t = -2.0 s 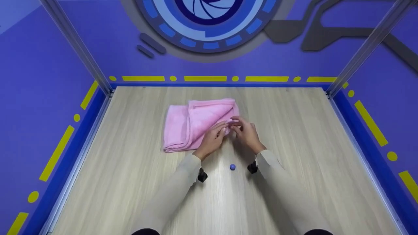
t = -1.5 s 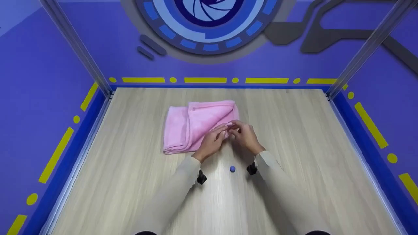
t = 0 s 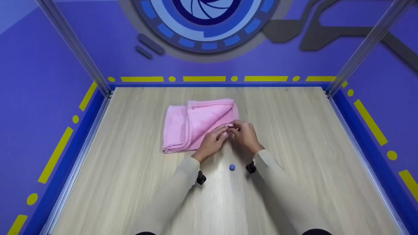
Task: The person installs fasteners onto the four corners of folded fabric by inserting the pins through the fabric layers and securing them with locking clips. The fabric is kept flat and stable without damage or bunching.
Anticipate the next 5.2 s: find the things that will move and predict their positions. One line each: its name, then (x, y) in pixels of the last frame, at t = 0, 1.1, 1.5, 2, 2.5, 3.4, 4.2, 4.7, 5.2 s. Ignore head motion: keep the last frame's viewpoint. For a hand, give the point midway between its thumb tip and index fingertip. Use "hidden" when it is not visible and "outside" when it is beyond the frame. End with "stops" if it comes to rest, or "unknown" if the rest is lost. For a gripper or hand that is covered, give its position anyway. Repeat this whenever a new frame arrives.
small blue round fastener: (232, 167) (232, 167) (232, 167) (232, 165) (224, 138) (221, 128) stops
left hand: (230, 132) (239, 166) (238, 171) (236, 168) (228, 140) (225, 130) stops

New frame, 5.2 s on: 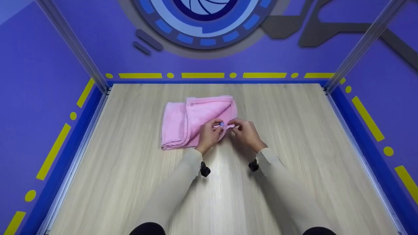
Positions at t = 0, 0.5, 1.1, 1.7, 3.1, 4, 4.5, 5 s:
small blue round fastener: (222, 124) (222, 124) (222, 124) (222, 125) (225, 125) (232, 136) stops
left hand: (225, 126) (225, 127) (225, 127) (225, 128) (227, 127) (214, 126) (211, 127) (205, 125)
right hand: (231, 129) (231, 129) (231, 129) (231, 129) (231, 130) (240, 140) (243, 140) (245, 120)

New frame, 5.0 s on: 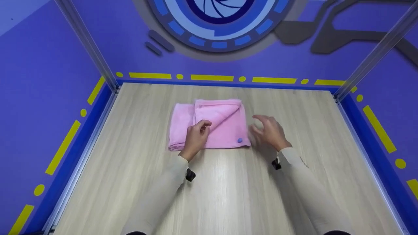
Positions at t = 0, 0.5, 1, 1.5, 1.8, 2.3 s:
left hand: (213, 128) (203, 128) (199, 112) (199, 104) (199, 107) (203, 107)

